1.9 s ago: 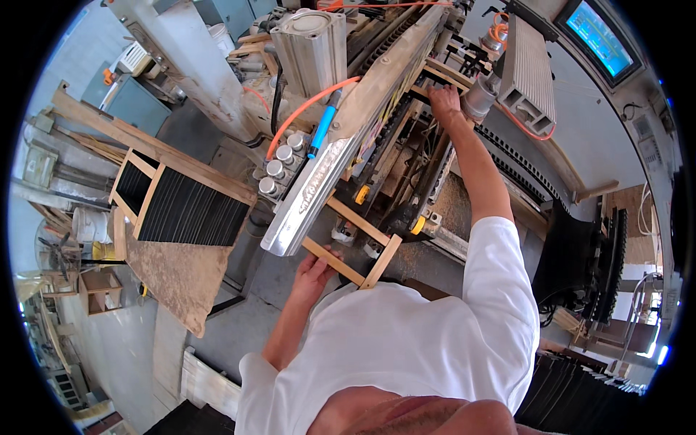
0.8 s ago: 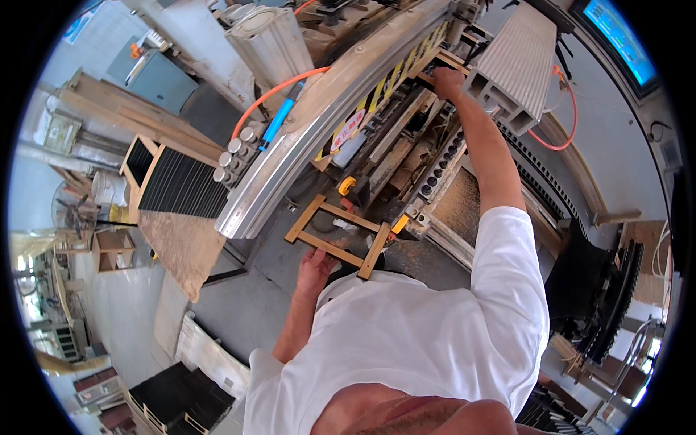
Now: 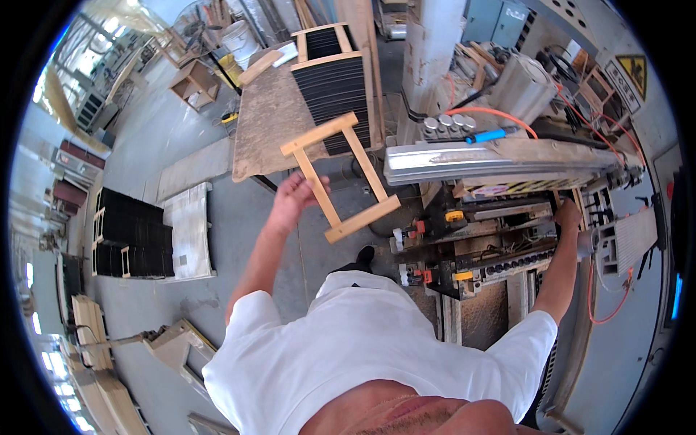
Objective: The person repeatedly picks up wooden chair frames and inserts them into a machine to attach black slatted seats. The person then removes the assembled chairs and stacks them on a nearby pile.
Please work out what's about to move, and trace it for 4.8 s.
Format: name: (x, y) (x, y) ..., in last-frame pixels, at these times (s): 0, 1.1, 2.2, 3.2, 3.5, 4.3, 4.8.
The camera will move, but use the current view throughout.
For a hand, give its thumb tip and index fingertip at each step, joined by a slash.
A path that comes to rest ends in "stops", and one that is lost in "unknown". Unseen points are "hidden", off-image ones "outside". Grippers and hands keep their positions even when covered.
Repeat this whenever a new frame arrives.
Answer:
wooden frame with black edges: (340, 177) (328, 40) stops
wooden frame with black edges: (568, 209) (570, 220) (570, 220) (569, 215) (563, 221) (515, 229) (447, 246)
wooden frame with black edges: hidden outside outside (452, 417) (490, 382) (535, 246) (540, 226)
left hand: (311, 180)/(319, 174) (331, 55)/(326, 41) (404, 276)/(413, 272) (558, 213)/(549, 220) (556, 218)/(552, 219) (499, 241)/(503, 242) (422, 245)/(432, 238)
right hand: (557, 216)/(564, 205) (480, 280)/(485, 280) (372, 417)/(376, 428) (408, 417)/(419, 422) (444, 393)/(458, 393) (512, 258)/(519, 255) (525, 237)/(530, 232)

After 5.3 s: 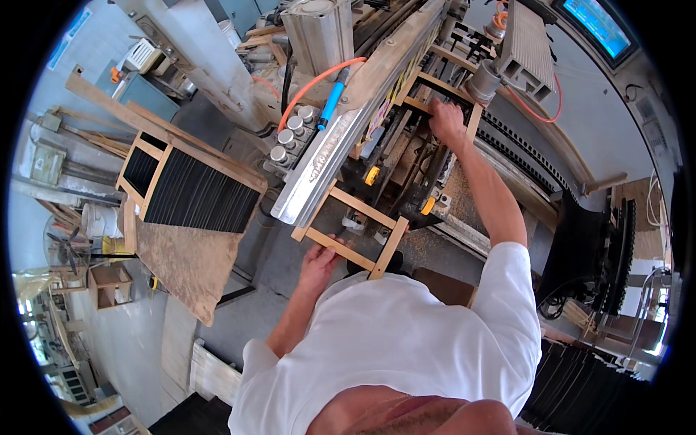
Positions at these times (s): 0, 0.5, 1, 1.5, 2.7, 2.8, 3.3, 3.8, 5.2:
wooden frame with black edges: (350, 229) (333, 237) (347, 225) (349, 224) (127, 199) (128, 195) (138, 169) stops
wooden frame with black edges: (439, 101) (448, 69) (446, 66) (444, 66) (439, 66) (434, 69) (454, 81) stops
wooden frame with black edges: (511, 359) (511, 359) (511, 359) (511, 359) (511, 359) (511, 359) (511, 359) (504, 354) (533, 281)
left hand: (332, 248)/(335, 236) (316, 254)/(318, 246) (329, 243)/(332, 238) (337, 242)/(338, 237) (115, 225)/(119, 214) (113, 219)/(116, 209) (113, 199)/(118, 196) (336, 239)/(342, 236) (436, 76)/(437, 89)
right hand: (436, 116)/(434, 110) (439, 82)/(436, 77) (434, 76)/(433, 70) (435, 85)/(433, 71) (434, 72)/(440, 60) (429, 73)/(434, 62) (433, 174)/(437, 166) (506, 299)/(517, 295) (515, 309)/(526, 298)

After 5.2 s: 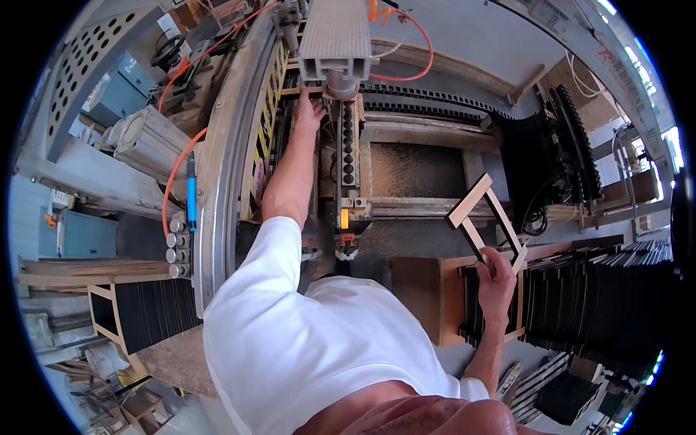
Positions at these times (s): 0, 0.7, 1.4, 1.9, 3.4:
wooden frame with black edges: (315, 80) (311, 130) (309, 196) (288, 264) (282, 279)
wooden frame with black edges: (488, 226) (355, 136) (312, 121) (296, 98) (289, 78)
left hand: (301, 87)/(311, 97) (313, 152)/(315, 147) (299, 212)/(302, 201) (282, 284)/(285, 272) (284, 294)/(284, 287)
right hand: (481, 266)/(485, 252) (372, 167)/(364, 155) (318, 135)/(310, 124) (317, 110)/(308, 104) (305, 84)/(295, 85)

